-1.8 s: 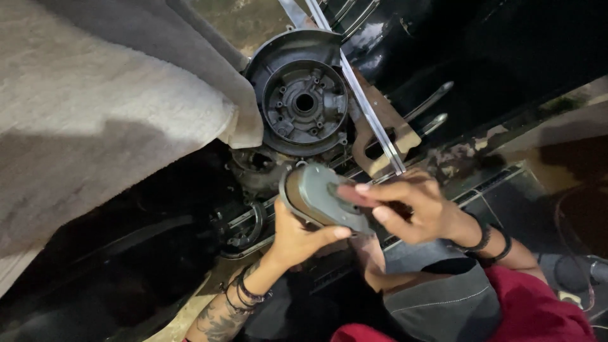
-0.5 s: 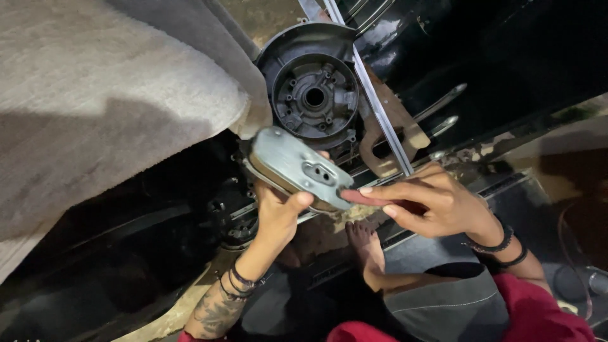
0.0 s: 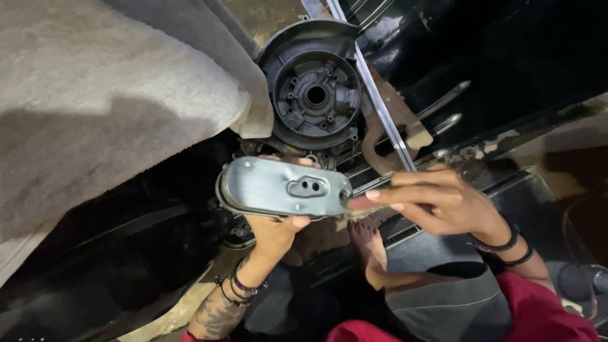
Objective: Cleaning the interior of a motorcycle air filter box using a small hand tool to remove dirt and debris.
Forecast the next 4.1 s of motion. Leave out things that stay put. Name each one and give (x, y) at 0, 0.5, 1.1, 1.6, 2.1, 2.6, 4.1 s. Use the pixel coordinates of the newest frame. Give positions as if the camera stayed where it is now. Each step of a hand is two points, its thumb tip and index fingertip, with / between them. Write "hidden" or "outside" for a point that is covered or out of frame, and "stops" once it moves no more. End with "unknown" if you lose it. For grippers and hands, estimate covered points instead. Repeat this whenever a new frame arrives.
oval metal air filter: (283, 188) (279, 189) (334, 199) (339, 204) (342, 210) stops
red toothbrush: (372, 200) (365, 192) (364, 215) (409, 165) (442, 141) (399, 179) (426, 156)
left hand: (312, 221)/(284, 162) (313, 225)/(281, 163) (322, 201)/(328, 210) (326, 186)/(325, 209) (331, 194)/(343, 211) (332, 192)/(335, 213) (334, 197)/(333, 218)
right hand: (394, 198)/(368, 197) (390, 190)/(363, 189) (387, 207)/(366, 214) (392, 187)/(374, 197) (418, 151)/(401, 170) (386, 208)/(366, 216) (400, 177)/(393, 189)

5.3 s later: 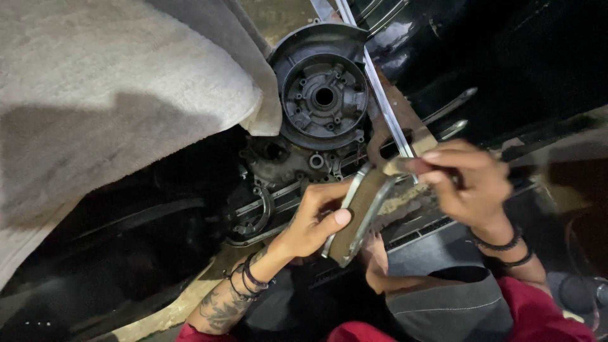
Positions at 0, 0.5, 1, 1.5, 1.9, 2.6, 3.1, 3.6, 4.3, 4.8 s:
oval metal air filter: (358, 213) (349, 204) (332, 195) (331, 193) (328, 199) (335, 211) (332, 212) (334, 213) (348, 207) (335, 202)
red toothbrush: (423, 167) (379, 185) (365, 202) (361, 203) (354, 220) (364, 197) (360, 203) (357, 220) (380, 200) (369, 209)
left hand: (349, 214)/(371, 192) (363, 236)/(346, 167) (351, 223)/(329, 164) (337, 208)/(333, 180) (329, 196)/(335, 170) (338, 208)/(343, 201) (331, 210)/(350, 175) (332, 217)/(350, 177) (366, 242)/(345, 155) (355, 233)/(330, 157)
right hand: (422, 172)/(438, 153) (389, 192)/(385, 177) (377, 213)/(366, 196) (374, 211)/(363, 197) (366, 224)/(350, 213) (372, 208)/(362, 191) (368, 215)/(359, 202) (368, 225)/(359, 219) (382, 215)/(381, 195) (379, 219)/(372, 196)

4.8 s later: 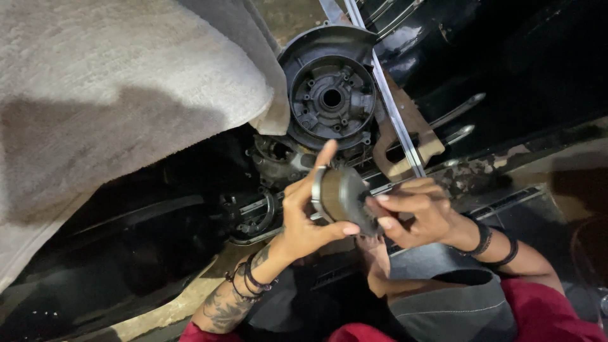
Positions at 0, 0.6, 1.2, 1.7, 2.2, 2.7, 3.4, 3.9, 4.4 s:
oval metal air filter: (344, 199) (343, 196) (364, 197) (369, 195) (369, 197) (362, 196) (368, 198) (364, 197) (350, 200)
red toothbrush: (377, 208) (380, 205) (393, 194) (396, 186) (392, 189) (389, 193) (392, 187) (387, 185) (378, 185)
left hand: (363, 232)/(340, 155) (369, 227)/(343, 151) (378, 224)/(354, 147) (383, 222)/(361, 142) (379, 220)/(361, 146) (376, 220)/(357, 149) (377, 224)/(358, 150) (374, 224)/(357, 151) (353, 217)/(358, 162)
right hand: (386, 218)/(380, 195) (385, 216)/(382, 193) (390, 203)/(394, 182) (395, 196)/(399, 172) (393, 199)/(398, 172) (382, 205)/(387, 178) (389, 203)/(393, 185) (389, 196)/(392, 174) (384, 193)/(379, 169)

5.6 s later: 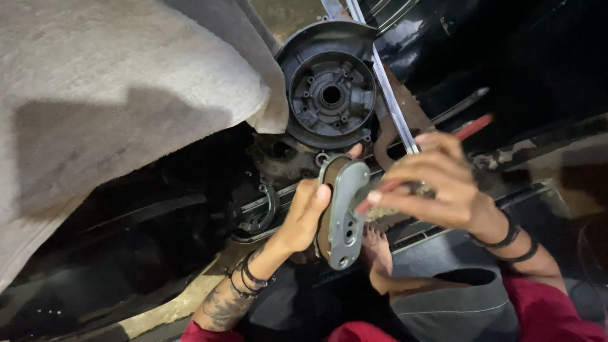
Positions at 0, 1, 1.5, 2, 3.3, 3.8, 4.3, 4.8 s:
oval metal air filter: (342, 211) (368, 220) (367, 209) (364, 206) (294, 209) (273, 218) (284, 221) (286, 220)
red toothbrush: (423, 166) hidden hidden hidden (301, 149) (318, 167) (332, 173) (337, 183)
left hand: (330, 187)/(342, 206) (367, 219)/(359, 152) (347, 211)/(323, 142) (19, 149)/outside (283, 230)/(289, 168) (258, 232)/(268, 190) (268, 238)/(292, 213) (270, 240)/(290, 222)
right hand: (388, 194)/(370, 199) (393, 212)/(390, 158) (390, 211)/(378, 177) (385, 214)/(373, 181) (308, 150)/(305, 120) (305, 197)/(299, 208) (293, 201)/(311, 217) (321, 208)/(321, 214)

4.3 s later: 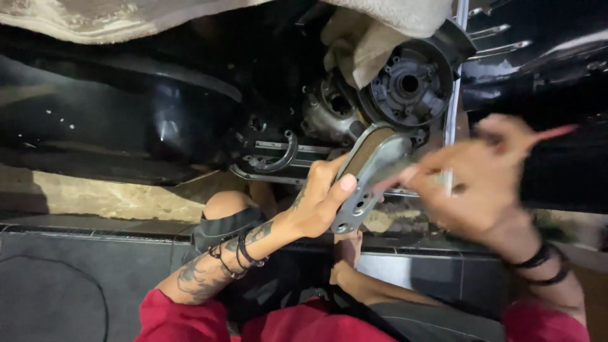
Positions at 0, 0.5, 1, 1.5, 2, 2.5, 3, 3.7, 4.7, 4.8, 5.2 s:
oval metal air filter: (369, 177) (372, 177) (374, 184) (371, 171) (372, 185) (375, 190) (373, 191) (383, 199) (490, 161) (482, 160) (466, 183)
red toothbrush: (465, 159) (436, 173) (403, 184) (416, 157) (403, 203) (409, 195) (404, 198) (413, 195) (566, 179) (539, 175) (570, 202)
left hand: (352, 182)/(370, 175) (354, 185)/(361, 182) (358, 198)/(372, 171) (367, 191)/(381, 140) (379, 219)/(375, 157) (382, 226)/(378, 162) (381, 227)/(377, 165) (389, 229)/(387, 176) (495, 201)/(500, 138) (486, 198)/(490, 140) (453, 215)/(448, 159)
right hand: (401, 163)/(395, 188) (396, 188)/(396, 193) (408, 184)/(425, 187) (413, 176)/(442, 142) (399, 213)/(402, 186) (404, 200)/(411, 180) (406, 206)/(405, 188) (416, 196)/(413, 186) (507, 190)/(508, 171) (480, 199)/(479, 181) (490, 220)/(496, 200)

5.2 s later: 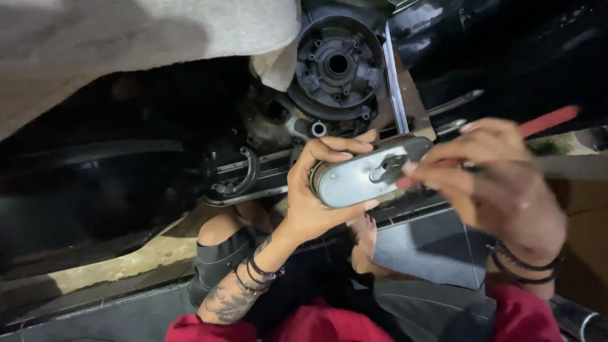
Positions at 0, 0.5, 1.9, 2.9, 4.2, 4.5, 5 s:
oval metal air filter: (371, 174) (384, 180) (405, 175) (353, 179) (356, 187) (357, 191) (351, 182)
red toothbrush: (483, 147) (467, 162) (479, 177) (415, 196) (428, 179) (422, 180) (412, 197)
left hand: (373, 205)/(344, 161) (374, 217)/(352, 170) (380, 204)/(392, 160) (370, 221)/(343, 155) (375, 226)/(347, 162) (379, 228)/(349, 166) (375, 218)/(342, 155)
right hand: (426, 184)/(414, 171) (469, 162)/(473, 151) (418, 155)/(444, 112) (459, 215)/(429, 195) (472, 192)/(447, 173) (454, 198)/(442, 176) (457, 210)/(440, 203)

